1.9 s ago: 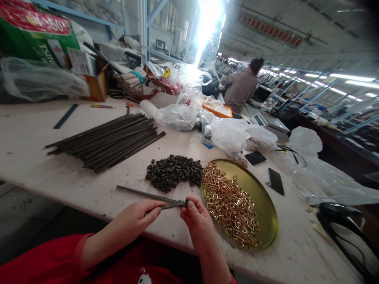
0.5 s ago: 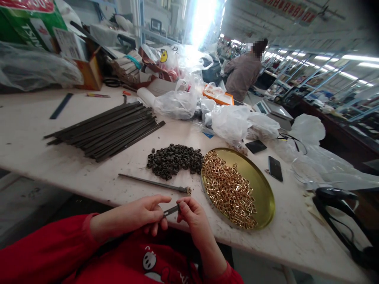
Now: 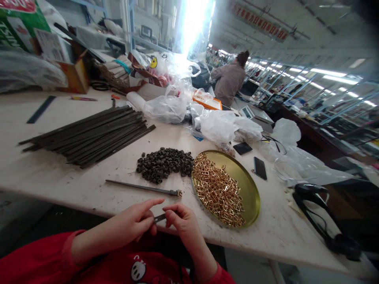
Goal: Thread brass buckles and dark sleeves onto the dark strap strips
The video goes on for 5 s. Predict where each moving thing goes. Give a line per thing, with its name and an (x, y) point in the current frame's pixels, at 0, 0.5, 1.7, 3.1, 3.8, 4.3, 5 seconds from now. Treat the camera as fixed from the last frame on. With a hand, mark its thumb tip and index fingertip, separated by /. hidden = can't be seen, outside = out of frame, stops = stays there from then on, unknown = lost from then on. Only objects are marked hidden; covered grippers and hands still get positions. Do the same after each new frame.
dark strap strip: (158, 219) (164, 209) (152, 199) (151, 202) (148, 201) (148, 203) (154, 203)
brass buckle: hidden hidden (181, 194) (166, 200) (162, 201) (162, 201) (162, 205)
left hand: (157, 221)/(166, 202) (163, 213)/(168, 197) (172, 195)/(164, 204) (161, 207)/(159, 210) (160, 205)/(157, 209) (161, 206)/(161, 206) (163, 208)/(161, 212)
right hand: (163, 212)/(161, 212) (167, 205)/(165, 207) (181, 193)/(183, 196) (161, 202)/(162, 202) (165, 201)/(166, 193) (164, 202)/(165, 198) (161, 213)/(166, 198)

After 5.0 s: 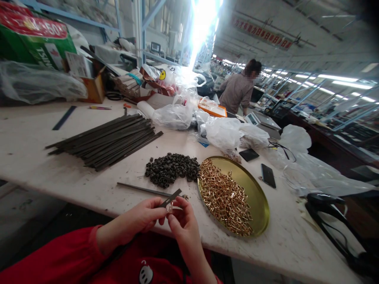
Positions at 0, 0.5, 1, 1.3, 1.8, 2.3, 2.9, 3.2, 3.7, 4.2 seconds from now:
dark strap strip: (163, 205) (161, 211) (162, 213) (161, 215) (163, 208) (168, 200) (169, 199) (166, 201) (172, 200) (168, 203)
brass buckle: (170, 207) (170, 212) (171, 214) (169, 216) (171, 210) (176, 201) (175, 199) (172, 204) stops
left hand: (172, 211)/(169, 214) (168, 218)/(170, 220) (169, 220)/(170, 221) (168, 221)/(167, 223) (169, 214)/(172, 218) (175, 205)/(175, 209) (174, 200)/(174, 205) (176, 203)/(172, 208) (173, 201)/(167, 211) (172, 204)/(168, 216)
right hand: (169, 216)/(173, 201) (169, 211)/(169, 209) (170, 216)/(169, 210) (169, 217)/(168, 212) (173, 211)/(173, 206) (176, 199)/(175, 200) (179, 198)/(176, 195) (176, 199)/(172, 202) (181, 202)/(178, 203) (175, 207)/(174, 205)

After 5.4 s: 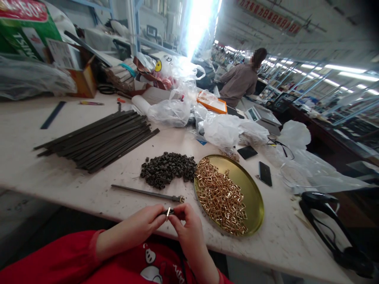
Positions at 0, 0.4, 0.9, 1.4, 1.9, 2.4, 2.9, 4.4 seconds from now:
dark strap strip: (163, 213) (164, 217) (158, 212) (156, 208) (154, 209) (165, 207) (165, 197) (162, 196)
brass buckle: (169, 212) (165, 213) (163, 212) (162, 206) (162, 208) (169, 208) (179, 198) (178, 200)
small dark sleeve: hidden hidden hidden hidden hidden hidden (183, 180) (175, 182)
left hand: (169, 216)/(165, 224) (165, 213)/(162, 226) (161, 213)/(163, 208) (160, 208)/(164, 197) (159, 210)/(165, 196) (169, 205)/(167, 211) (167, 197)/(163, 203) (163, 193)/(160, 199)
right hand: (171, 217)/(172, 215) (172, 217)/(167, 215) (166, 215)/(161, 219) (170, 208)/(163, 209) (166, 206)/(164, 213) (169, 197)/(166, 204) (186, 183)/(185, 183) (178, 188)/(177, 188)

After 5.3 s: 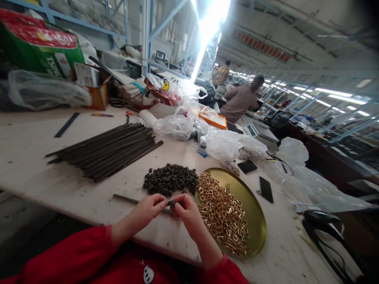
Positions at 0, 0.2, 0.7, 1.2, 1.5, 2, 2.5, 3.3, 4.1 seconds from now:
dark strap strip: (166, 204) (168, 206) (166, 208) (165, 226) (168, 223) (167, 229) (163, 237) (163, 247) (162, 248)
brass buckle: hidden hidden hidden (171, 224) (179, 223) (179, 230) (179, 238) (182, 246) hidden
small dark sleeve: (173, 204) (172, 207) (169, 209) (167, 230) (169, 225) (168, 232) (166, 238) (167, 248) (164, 249)
left hand: (170, 201)/(167, 207) (170, 205)/(168, 212) (167, 207)/(171, 200) (167, 224)/(171, 205) (169, 221)/(169, 219) (164, 232)/(166, 233) (165, 241)/(172, 234) (166, 247)/(158, 260) (163, 251)/(156, 266)
right hand: (175, 203)/(173, 203) (173, 205)/(173, 205) (175, 209)/(170, 211) (167, 228)/(164, 220) (171, 222)/(172, 218) (172, 229)/(172, 229) (170, 237)/(170, 238) (171, 244)/(172, 247) (170, 250)/(167, 250)

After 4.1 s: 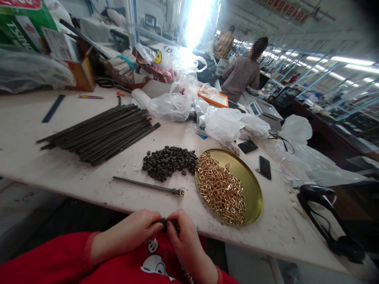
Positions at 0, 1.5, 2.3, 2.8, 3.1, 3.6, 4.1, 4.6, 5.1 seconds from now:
dark strap strip: (162, 222) (167, 209) (147, 185) stops
dark strap strip: hidden hidden hidden (133, 133) (132, 178) (136, 174) (153, 188) (155, 203) (160, 204)
small dark sleeve: (165, 222) (170, 209) hidden hidden hidden hidden hidden hidden hidden
small dark sleeve: hidden hidden hidden hidden hidden hidden (185, 172) (187, 183) (176, 196)
left hand: (163, 224)/(158, 236) (166, 211)/(162, 218) (142, 151)/(144, 153) (139, 145)/(139, 147) (152, 183)/(146, 182) (149, 167)/(152, 165) (158, 186)/(160, 193) (159, 203)/(161, 209) (165, 204)/(167, 211)
right hand: (170, 223)/(168, 223) (172, 214)/(171, 211) (173, 194)/(174, 182) (175, 195)/(175, 184) (178, 186)/(174, 189) (172, 198)/(171, 199) (186, 176)/(183, 175) (190, 181)/(189, 180) (178, 195)/(177, 193)

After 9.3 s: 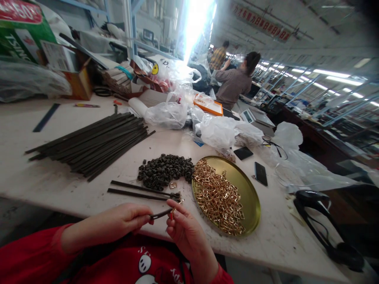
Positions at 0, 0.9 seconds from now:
left hand: (154, 218)/(151, 229) (168, 213)/(162, 221)

